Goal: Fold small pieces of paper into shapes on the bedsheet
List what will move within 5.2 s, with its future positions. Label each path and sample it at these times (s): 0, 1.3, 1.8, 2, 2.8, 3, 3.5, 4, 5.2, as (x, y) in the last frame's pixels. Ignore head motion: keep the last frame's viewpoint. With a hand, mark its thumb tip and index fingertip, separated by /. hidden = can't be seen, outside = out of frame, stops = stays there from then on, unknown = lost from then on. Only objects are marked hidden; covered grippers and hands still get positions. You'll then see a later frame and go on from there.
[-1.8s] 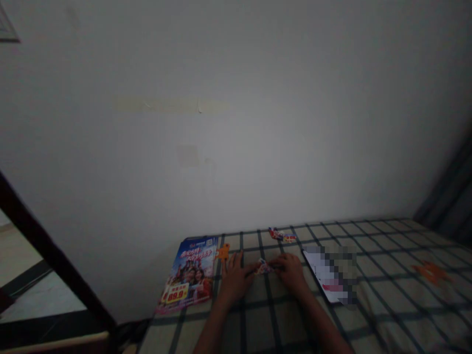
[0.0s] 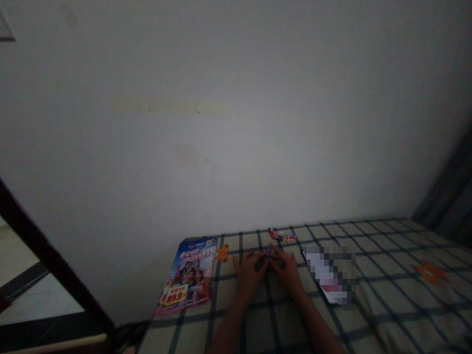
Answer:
folded colorful paper strip: (268, 255) (265, 263) (266, 263) stops
left hand: (266, 262)/(266, 255) (257, 267)/(258, 260) (255, 267)/(259, 263) (257, 266)/(259, 264) (260, 266)/(260, 261) (260, 266)/(260, 260) (259, 264)/(259, 264) (259, 265)/(260, 263) (260, 265)/(261, 259)
right hand: (272, 261)/(270, 245) (277, 264)/(271, 261) (278, 267)/(272, 265) (278, 267)/(272, 266) (271, 265)/(269, 260) (271, 265)/(269, 260) (271, 265)/(271, 264) (271, 266)/(269, 263) (274, 267)/(267, 259)

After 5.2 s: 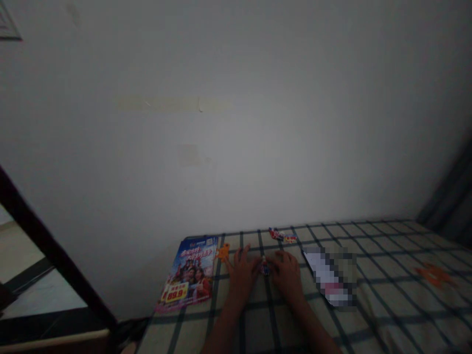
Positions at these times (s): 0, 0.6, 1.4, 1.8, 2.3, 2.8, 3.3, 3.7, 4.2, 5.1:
right hand: (274, 266)/(267, 259) (274, 266)/(267, 258) (273, 267)/(267, 259) (273, 266)/(267, 258) (276, 263)/(274, 263) (273, 267)/(273, 265) (272, 271)/(272, 264) (272, 272)/(268, 270) stops

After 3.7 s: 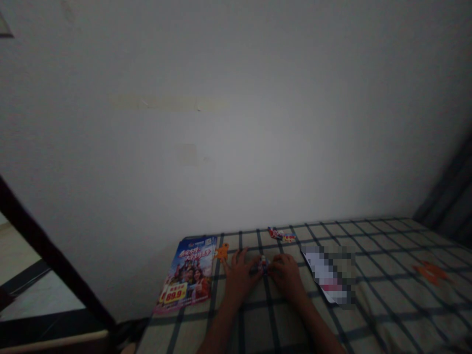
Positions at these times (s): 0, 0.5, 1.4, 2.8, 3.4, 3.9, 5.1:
left hand: (263, 271)/(261, 258) (262, 271)/(261, 259) (262, 271)/(260, 259) (261, 265)/(259, 262) (260, 265)/(259, 263) (257, 263)/(258, 261) (251, 265)/(249, 259)
right hand: (271, 271)/(267, 270) (271, 271)/(264, 266) (272, 271)/(266, 268) (272, 266)/(272, 262) (273, 264)/(271, 264) (276, 261)/(275, 262) (282, 262)/(276, 257)

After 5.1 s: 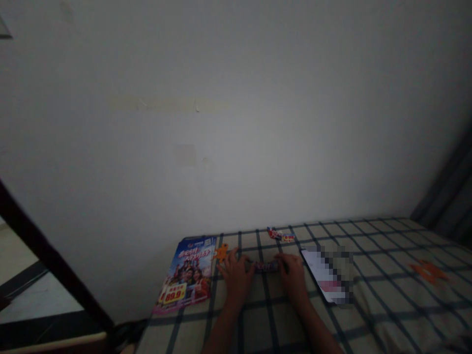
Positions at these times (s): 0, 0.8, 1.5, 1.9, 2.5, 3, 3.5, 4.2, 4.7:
left hand: (250, 265)/(249, 259) (257, 267)/(254, 261) (256, 267)/(254, 259) (261, 269)/(256, 270) (265, 273)/(262, 266) (264, 275)/(261, 259) stops
right hand: (281, 262)/(276, 257) (273, 263)/(274, 259) (274, 264)/(275, 258) (274, 264)/(272, 262) (268, 258)/(265, 255) (266, 258)/(265, 254) (268, 270)/(264, 255) (269, 277)/(267, 258) (270, 267)/(269, 266)

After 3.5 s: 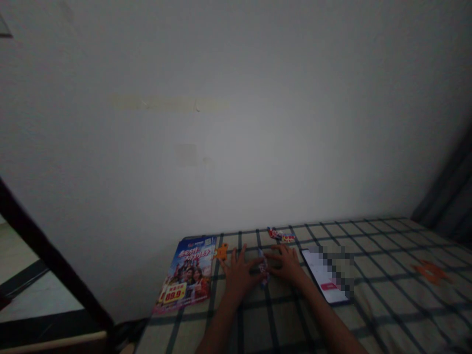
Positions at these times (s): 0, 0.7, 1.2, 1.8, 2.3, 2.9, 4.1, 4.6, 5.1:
right hand: (268, 270)/(265, 255) (270, 277)/(267, 258) (270, 267)/(270, 266) (270, 257)/(267, 253) (269, 262)/(268, 257) (270, 275)/(267, 259) (270, 257)/(268, 255) (268, 255)/(265, 253) (268, 256)/(263, 250)

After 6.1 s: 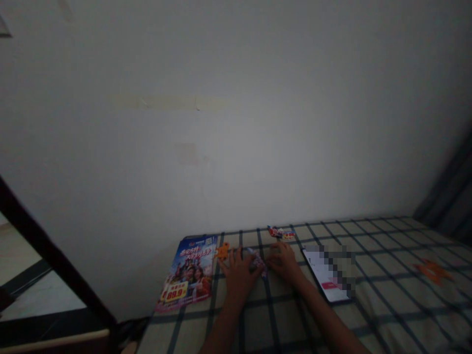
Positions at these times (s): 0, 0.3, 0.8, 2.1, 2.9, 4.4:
right hand: (269, 261)/(267, 261) (267, 265)/(266, 263) (265, 267)/(265, 263) (275, 264)/(272, 264) (275, 263)/(273, 265) (285, 238)/(281, 232)

